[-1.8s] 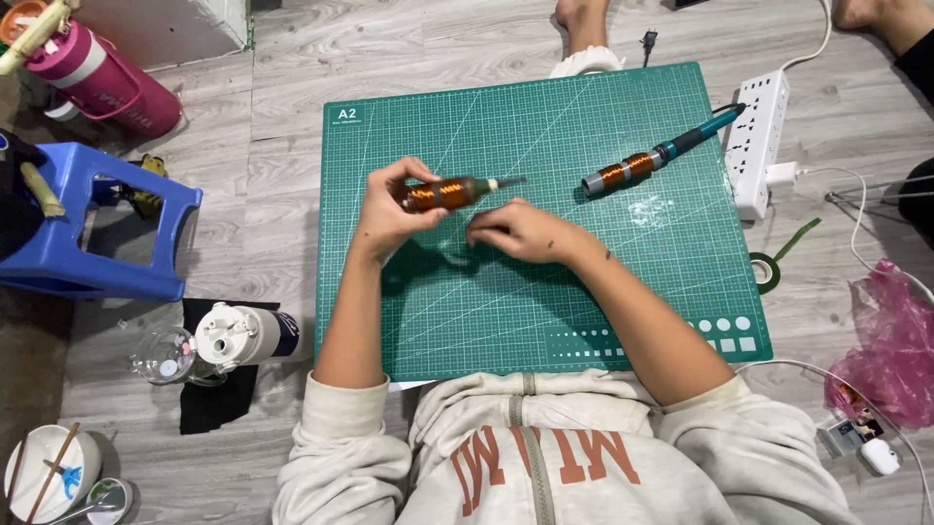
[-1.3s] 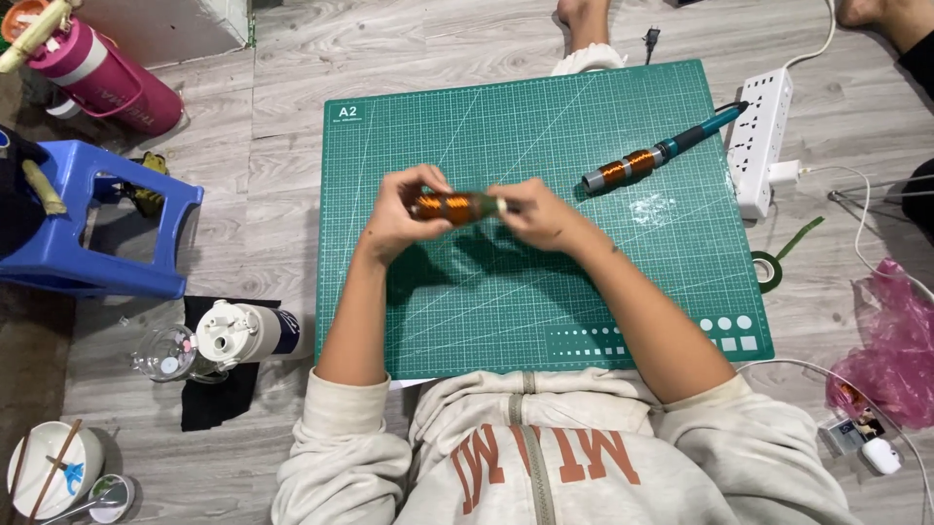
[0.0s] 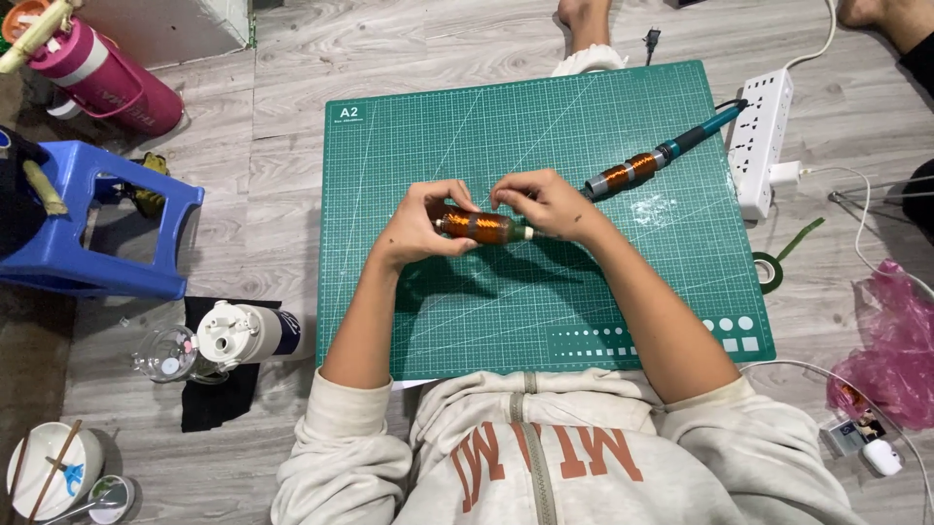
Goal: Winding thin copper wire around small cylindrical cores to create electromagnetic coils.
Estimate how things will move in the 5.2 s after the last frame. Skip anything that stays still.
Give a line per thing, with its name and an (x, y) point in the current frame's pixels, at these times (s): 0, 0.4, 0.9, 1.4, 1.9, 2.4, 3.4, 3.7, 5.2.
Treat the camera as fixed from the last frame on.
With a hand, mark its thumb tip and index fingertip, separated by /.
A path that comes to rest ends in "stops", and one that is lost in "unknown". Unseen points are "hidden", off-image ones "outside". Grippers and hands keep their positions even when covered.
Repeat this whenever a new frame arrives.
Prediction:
short screwdriver wound with copper wire: (490, 229) (457, 192) (471, 197) (499, 231) (495, 224) (474, 200) (484, 210) (479, 210) (476, 186)
left hand: (478, 247)/(474, 213) (446, 214)/(439, 183) (458, 217)/(448, 186) (482, 251)/(481, 213) (476, 241)/(475, 208) (465, 221)/(455, 191) (475, 228)/(469, 194) (467, 227)/(462, 197) (464, 211)/(452, 181)
right hand: (504, 192)/(488, 202) (487, 215)/(476, 228) (490, 232)/(475, 232) (507, 194)/(492, 202) (510, 190)/(497, 198) (494, 220)/(482, 230) (505, 217)/(494, 227) (503, 203)/(490, 212) (498, 222)/(484, 230)

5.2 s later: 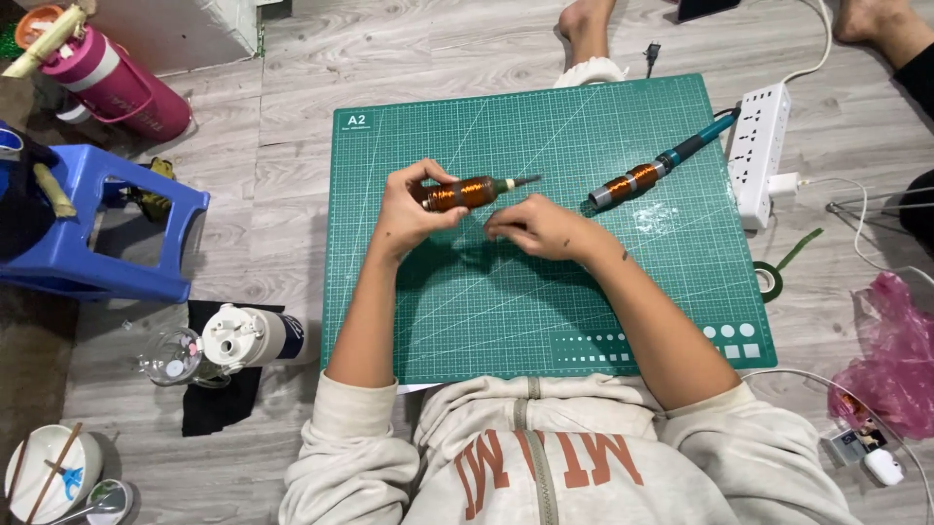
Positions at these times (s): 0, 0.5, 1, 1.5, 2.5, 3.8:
short screwdriver wound with copper wire: (476, 191) (486, 212) (494, 230) (481, 170) (501, 158) (517, 146)
left hand: (464, 216)/(453, 185) (480, 233)/(471, 199) (476, 247)/(474, 213) (481, 189)/(458, 171) (495, 187)/(504, 143) (472, 175)/(451, 211)
right hand: (498, 227)/(484, 234) (502, 215)/(496, 227) (503, 201)/(493, 201) (493, 183)/(484, 174) (497, 171)/(489, 165) (529, 145)/(535, 172)

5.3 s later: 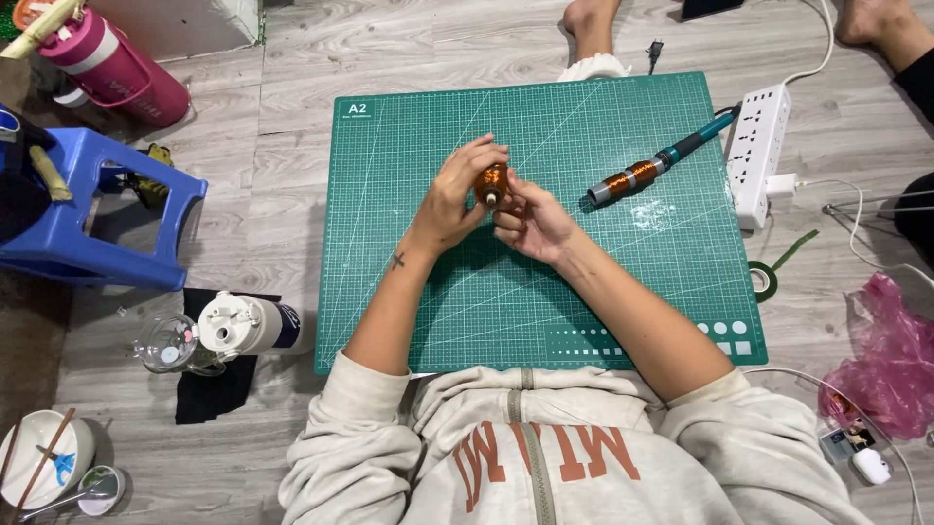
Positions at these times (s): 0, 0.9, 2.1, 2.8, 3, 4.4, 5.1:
short screwdriver wound with copper wire: (493, 176) (476, 158) (520, 225) (494, 160) (501, 178) (522, 234) (518, 233)
left hand: (499, 188)/(510, 155) (470, 161)/(491, 166) (496, 242)/(494, 211) (474, 182)/(468, 162) (475, 196)/(474, 165) (497, 237)/(498, 217) (490, 232)/(495, 210)
right hand: (513, 168)/(516, 194) (510, 174)/(499, 176) (529, 191)/(524, 190) (521, 207)/(526, 207) (522, 201)/(522, 201) (520, 194)/(518, 193) (521, 198)/(516, 196)

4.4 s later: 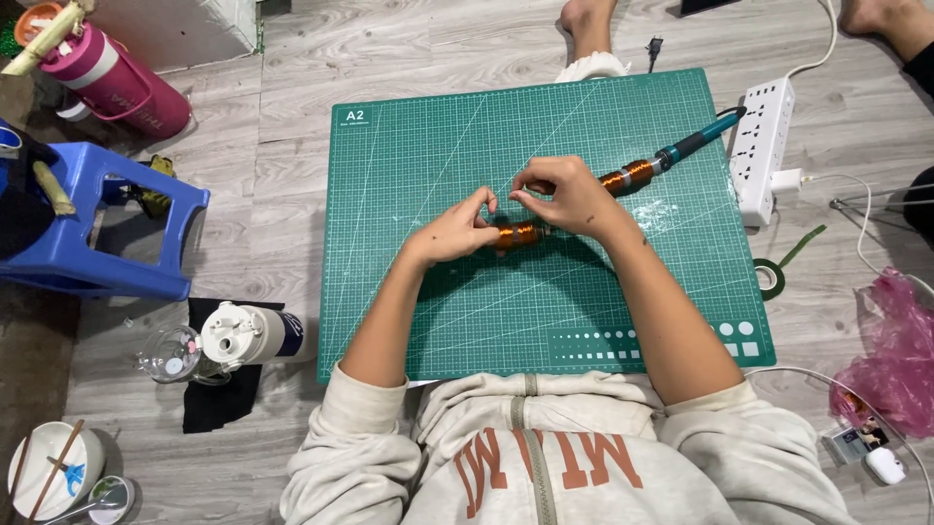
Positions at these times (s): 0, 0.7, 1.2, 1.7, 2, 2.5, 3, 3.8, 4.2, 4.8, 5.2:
short screwdriver wound with copper wire: (521, 233) (517, 232) (496, 168) (508, 221) (497, 171) (523, 239) (507, 177) (496, 169) (469, 158) (328, 134) (273, 130)
teal soldering iron wound with copper wire: (660, 160) (660, 160) (660, 160) (660, 160) (660, 160) (660, 160) (660, 160) (625, 178) (633, 173) (668, 154) (675, 153)
left hand: (496, 237)/(496, 217) (489, 232)/(493, 210) (476, 186)/(468, 172) (490, 224)/(491, 208) (478, 188)/(471, 171) (493, 237)/(500, 217) (498, 188)/(500, 184) (500, 189)/(496, 183) (473, 170)/(474, 173) (330, 137)/(343, 152) (275, 134)/(286, 146)
right hand: (517, 193)/(515, 193) (519, 198)/(513, 195) (519, 206)/(518, 206) (513, 201)/(513, 201) (517, 206)/(516, 205) (520, 190)/(517, 188) (519, 211)/(516, 209) (622, 194)/(616, 165) (617, 185)/(611, 165) (655, 170)/(650, 146) (663, 176)/(658, 142)

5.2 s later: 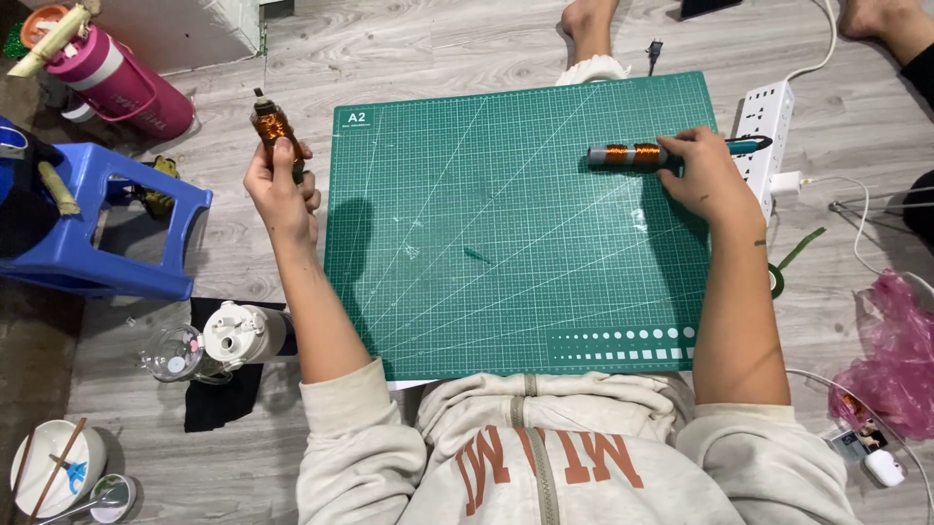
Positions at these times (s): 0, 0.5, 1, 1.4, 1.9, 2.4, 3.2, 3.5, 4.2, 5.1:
short screwdriver wound with copper wire: (274, 131) (367, 123) (484, 175) (528, 240) (495, 162) (534, 242) (531, 238) (512, 190) (495, 161) (503, 164)
left hand: (276, 136)/(288, 147) (377, 135)/(388, 139) (480, 208)/(478, 166) (502, 246)/(509, 229) (480, 181)/(469, 163) (512, 245)/(509, 224) (510, 241)/(504, 216) (506, 197)/(502, 182) (503, 175)/(504, 184) (513, 179)/(514, 175)
right hand: (662, 176)/(657, 142) (508, 168)/(495, 121) (507, 180)/(508, 183) (531, 187)/(529, 184) (515, 211)/(523, 210) (526, 193)/(527, 190) (527, 185)/(526, 184) (530, 197)/(529, 196) (534, 178)/(530, 175) (527, 183)/(525, 183)

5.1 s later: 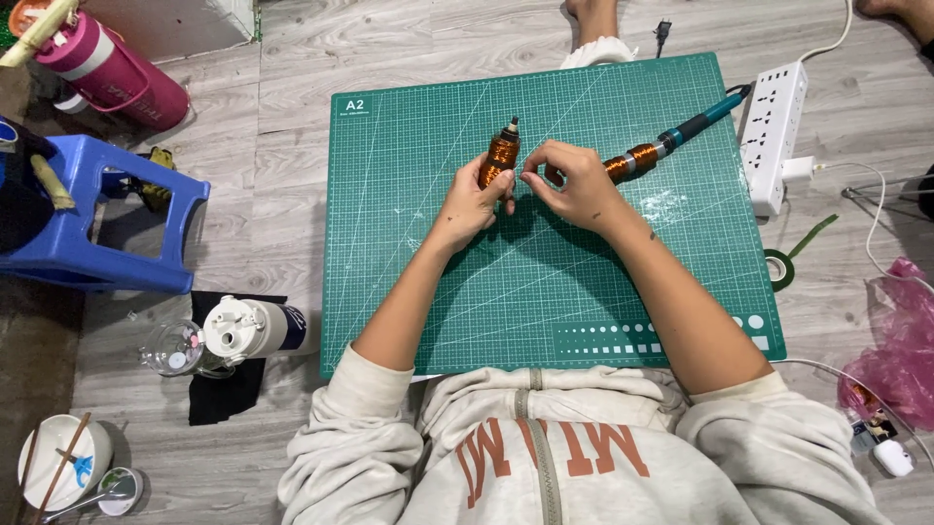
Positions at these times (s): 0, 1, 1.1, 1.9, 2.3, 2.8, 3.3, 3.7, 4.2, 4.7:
short screwdriver wound with copper wire: (502, 153) (495, 162) (494, 162) (500, 166) (508, 170) (501, 163) (497, 164) (491, 161) (492, 162) (484, 159)
left hand: (513, 168)/(513, 165) (512, 179)/(509, 177) (512, 179)/(509, 177) (516, 192)/(510, 183) (524, 196)/(515, 187) (519, 189)/(512, 183) (515, 186)/(508, 181) (510, 184)/(504, 177) (511, 187)/(505, 182) (502, 181)/(498, 176)
right hand: (527, 173)/(525, 172) (526, 184)/(527, 180) (532, 181)/(528, 177) (534, 186)/(534, 182) (534, 191)/(533, 187) (529, 195)/(528, 194) (523, 199)/(524, 188) (518, 187)/(516, 167) (523, 189)/(513, 165) (527, 199)/(523, 165)

